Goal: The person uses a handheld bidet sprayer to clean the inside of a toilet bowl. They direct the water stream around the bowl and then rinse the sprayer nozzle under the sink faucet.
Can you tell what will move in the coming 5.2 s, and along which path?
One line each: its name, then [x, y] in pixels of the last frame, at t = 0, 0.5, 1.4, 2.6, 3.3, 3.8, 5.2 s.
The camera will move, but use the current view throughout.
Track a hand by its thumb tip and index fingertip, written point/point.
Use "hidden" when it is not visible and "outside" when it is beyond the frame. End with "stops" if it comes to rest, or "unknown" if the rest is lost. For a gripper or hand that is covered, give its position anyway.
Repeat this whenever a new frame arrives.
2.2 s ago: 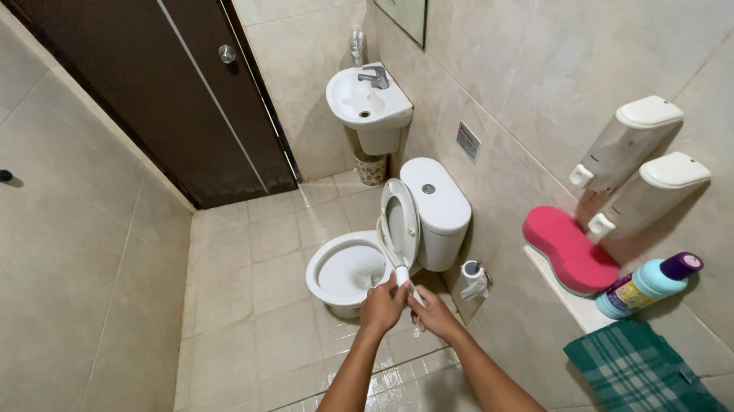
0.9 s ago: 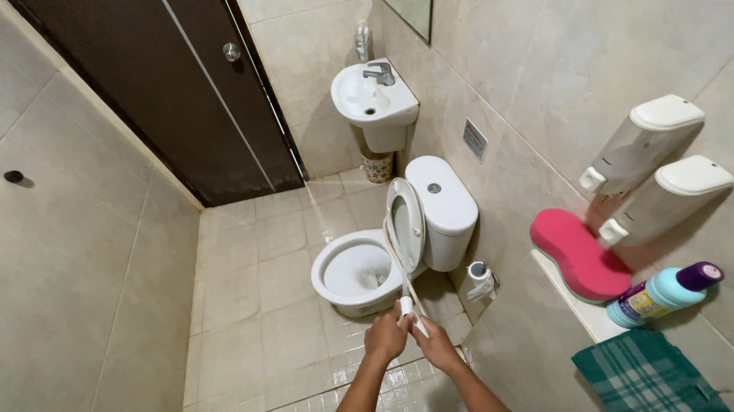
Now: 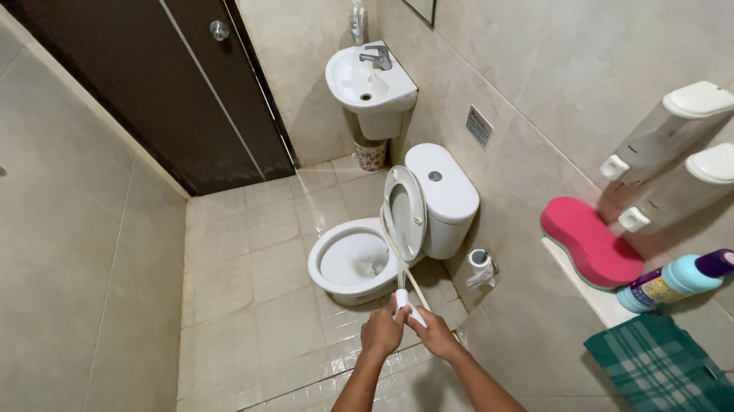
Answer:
white handheld bidet sprayer with hose: [407, 306] [390, 298] [357, 298] [387, 274] [435, 249] [436, 241] [439, 249]
left hand: [407, 309]/[395, 295] [388, 300]/[381, 288] [350, 299]/[348, 287] [381, 277]/[374, 261] [436, 249]/[420, 237] [441, 239]/[427, 232] [443, 247]/[433, 244]
right hand: [406, 318]/[413, 321] [387, 310]/[387, 305] [355, 309]/[365, 314] [387, 288]/[392, 281] [436, 264]/[433, 264] [438, 255]/[432, 253] [440, 265]/[439, 268]

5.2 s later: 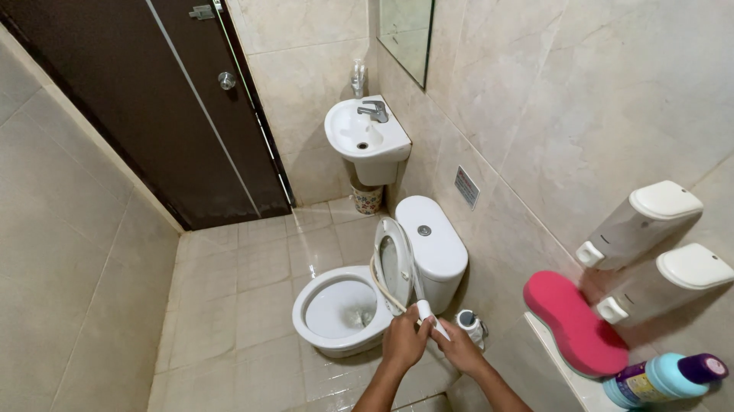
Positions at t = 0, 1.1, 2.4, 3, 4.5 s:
white handheld bidet sprayer with hose: [428, 315] [427, 336] [377, 355] [329, 373] [338, 410]
left hand: [431, 317]/[422, 311] [430, 339]/[421, 327] [376, 360]/[369, 347] [323, 377]/[318, 364] outside/[333, 409]
right hand: [429, 330]/[428, 333] [428, 351]/[430, 358] [378, 370]/[379, 371] [331, 388]/[336, 382] outside

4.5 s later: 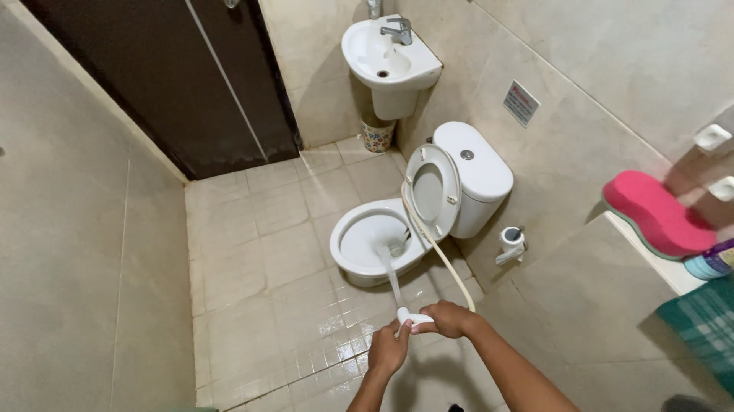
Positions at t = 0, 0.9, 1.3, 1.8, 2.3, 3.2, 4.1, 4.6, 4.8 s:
white handheld bidet sprayer with hose: [411, 318] [462, 291] [448, 310] [406, 319] [388, 316] [414, 301] [457, 285] stops
left hand: [409, 320]/[403, 319] [463, 291]/[451, 289] [448, 310]/[439, 310] [406, 319]/[395, 320] [389, 318]/[378, 318] [417, 304]/[396, 297] [461, 284]/[445, 275] stops
right hand: [413, 334]/[425, 325] [467, 303]/[470, 299] [452, 322]/[458, 317] [412, 330]/[417, 327] [393, 329]/[401, 325] [417, 315]/[426, 312] [459, 298]/[457, 293] stops

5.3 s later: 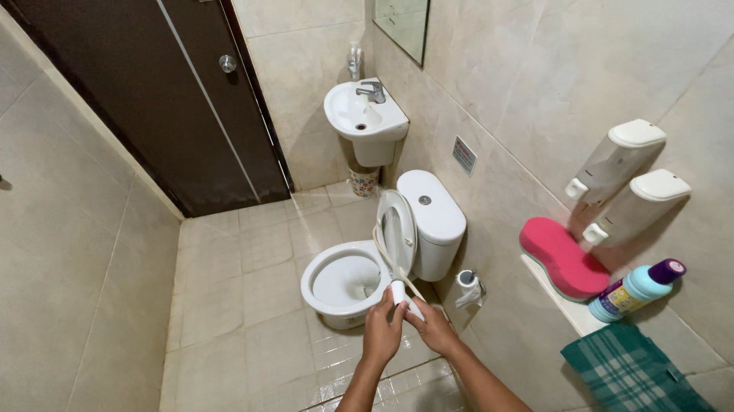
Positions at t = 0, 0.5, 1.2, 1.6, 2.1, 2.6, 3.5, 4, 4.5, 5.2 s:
white handheld bidet sprayer with hose: [404, 298] [411, 298] [419, 304] [416, 305] [413, 306] [409, 306] [402, 328] [406, 323] [407, 319] [408, 313]
left hand: [404, 303]/[390, 287] [414, 306]/[399, 287] [422, 311]/[408, 294] [420, 310]/[406, 296] [417, 311]/[402, 296] [412, 312]/[397, 297] [403, 329]/[393, 315] [406, 325]/[398, 314] [408, 321]/[397, 308] [409, 315]/[402, 298]
right hand: [403, 313]/[407, 308] [411, 314]/[411, 307] [419, 320]/[417, 311] [417, 321]/[415, 313] [413, 320]/[415, 320] [410, 321]/[409, 314] [401, 343]/[404, 338] [406, 339]/[407, 328] [408, 334]/[407, 323] [409, 327]/[407, 319]

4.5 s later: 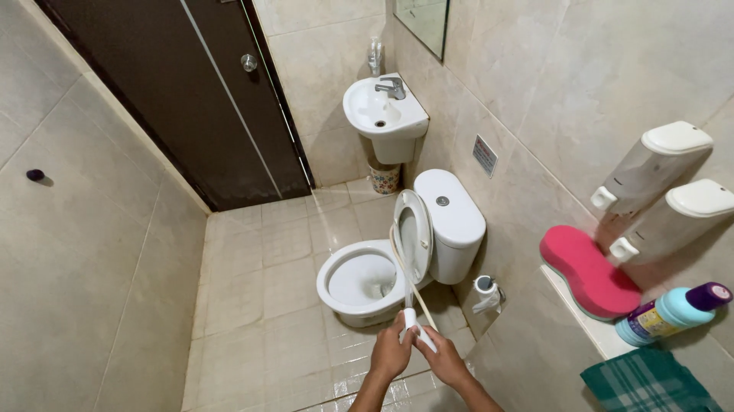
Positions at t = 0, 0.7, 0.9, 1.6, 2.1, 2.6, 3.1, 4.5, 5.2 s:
white handheld bidet sprayer with hose: [414, 325] [416, 319] [418, 315] [413, 285] [415, 311] [416, 319] [413, 321] [387, 275] [384, 266]
left hand: [414, 328]/[405, 313] [415, 322]/[409, 304] [415, 317]/[410, 298] [409, 283]/[405, 266] [413, 311]/[405, 292] [415, 323]/[407, 302] [413, 324]/[406, 302] [382, 276]/[381, 258] [379, 269]/[377, 249]
right hand: [415, 341]/[415, 329] [416, 333]/[415, 325] [417, 328]/[416, 319] [413, 296]/[413, 285] [415, 323]/[414, 316] [415, 333]/[414, 329] [413, 334]/[410, 331] [390, 287]/[389, 282] [386, 278]/[386, 272]

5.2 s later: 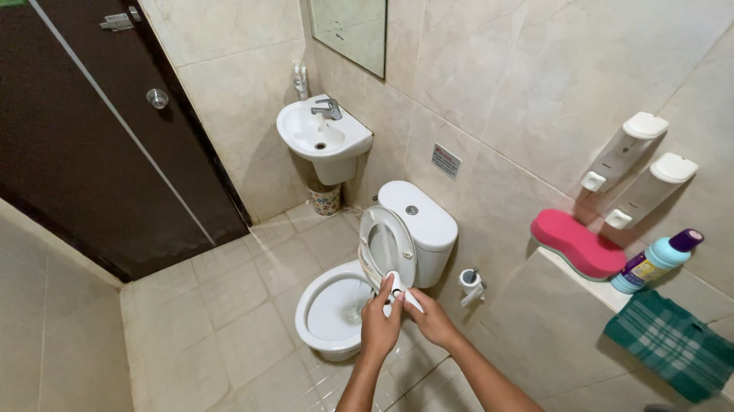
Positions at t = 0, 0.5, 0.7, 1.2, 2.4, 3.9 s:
white handheld bidet sprayer with hose: [400, 291] [395, 289] [398, 288] [417, 295] [397, 292] [398, 328]
left hand: [402, 296]/[391, 275] [397, 294]/[386, 274] [400, 295]/[390, 274] [419, 300]/[411, 280] [399, 298]/[389, 278] [399, 332]/[389, 314]
right hand: [404, 303]/[400, 296] [400, 300]/[395, 291] [402, 300]/[396, 292] [417, 309]/[412, 305] [400, 305]/[395, 301] [400, 341]/[397, 342]

